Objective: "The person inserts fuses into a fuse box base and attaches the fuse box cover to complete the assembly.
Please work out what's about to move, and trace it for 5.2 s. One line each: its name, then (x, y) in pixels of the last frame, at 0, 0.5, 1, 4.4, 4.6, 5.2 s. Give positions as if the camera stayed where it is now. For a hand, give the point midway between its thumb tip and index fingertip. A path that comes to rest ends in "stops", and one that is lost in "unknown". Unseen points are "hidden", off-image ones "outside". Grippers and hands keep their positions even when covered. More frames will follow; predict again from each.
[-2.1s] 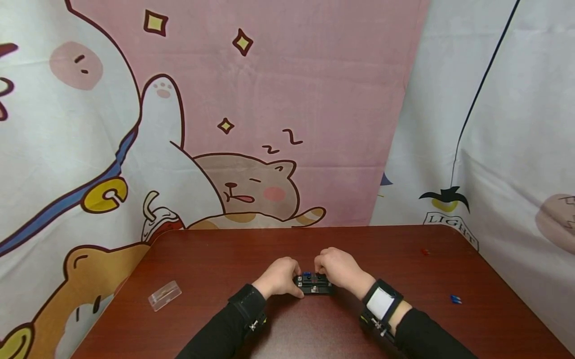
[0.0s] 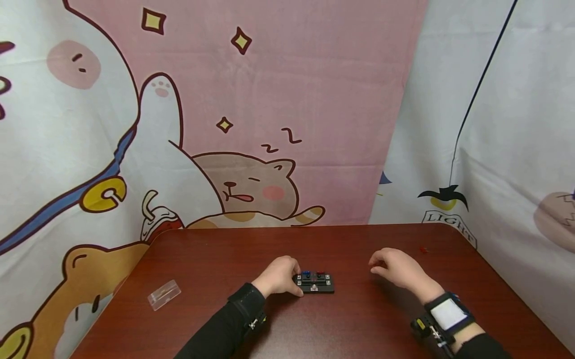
right hand: (372, 272) (406, 278) (439, 282) (457, 290) (452, 288) (430, 278)

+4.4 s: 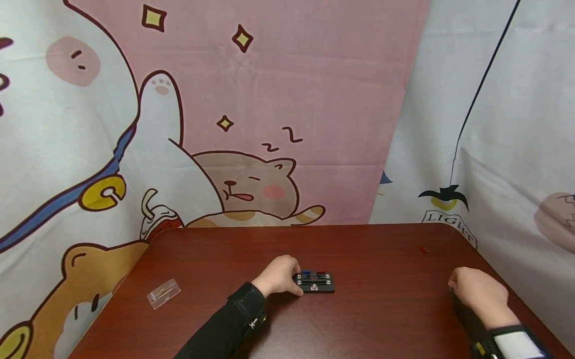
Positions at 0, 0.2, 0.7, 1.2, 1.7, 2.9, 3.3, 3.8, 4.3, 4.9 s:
blue blade fuse: hidden hidden hidden hidden (379, 269) (339, 267) (325, 270) (313, 274) hidden hidden
right hand: (457, 290) (453, 288) (431, 278) (408, 272) (379, 270) (335, 269) (322, 272) (312, 275) (305, 276) (303, 276)

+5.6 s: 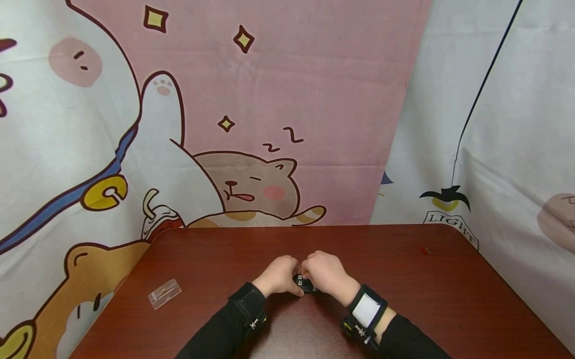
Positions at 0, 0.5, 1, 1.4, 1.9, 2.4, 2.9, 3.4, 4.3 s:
right hand: (303, 279) (302, 279) (303, 280) (303, 280) (303, 280) (308, 276) (337, 268) (368, 260) (407, 249)

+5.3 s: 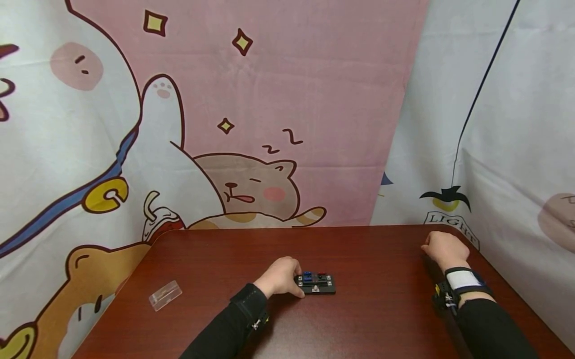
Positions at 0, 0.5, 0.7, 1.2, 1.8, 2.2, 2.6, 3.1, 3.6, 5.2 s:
red blade fuse: (425, 250) hidden hidden hidden hidden hidden hidden (401, 242) (386, 242) (341, 257)
right hand: (430, 252) (432, 251) (432, 252) (433, 251) (432, 250) (435, 252) (426, 250) (406, 247) (388, 246) (340, 260)

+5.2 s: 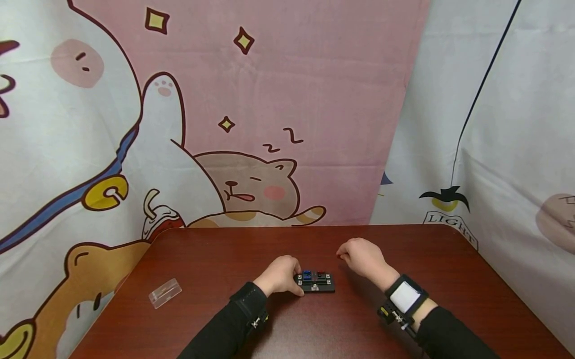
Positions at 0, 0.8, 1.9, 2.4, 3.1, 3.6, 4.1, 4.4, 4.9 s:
red blade fuse: (341, 256) (329, 266) (320, 275) stops
right hand: (340, 259) (329, 267) (322, 278) stops

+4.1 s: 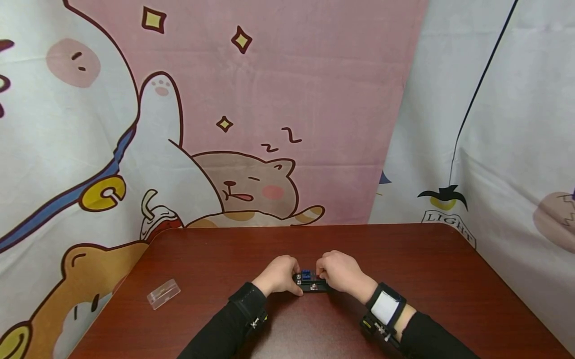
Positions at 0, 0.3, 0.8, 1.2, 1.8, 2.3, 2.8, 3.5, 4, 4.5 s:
left hand: (300, 288) (300, 288) (299, 289) (300, 288) (300, 288) (300, 289) (300, 288) (300, 289) (298, 287) (273, 285)
right hand: (320, 279) (320, 279) (320, 280) (320, 279) (321, 278) (326, 281) (328, 286) stops

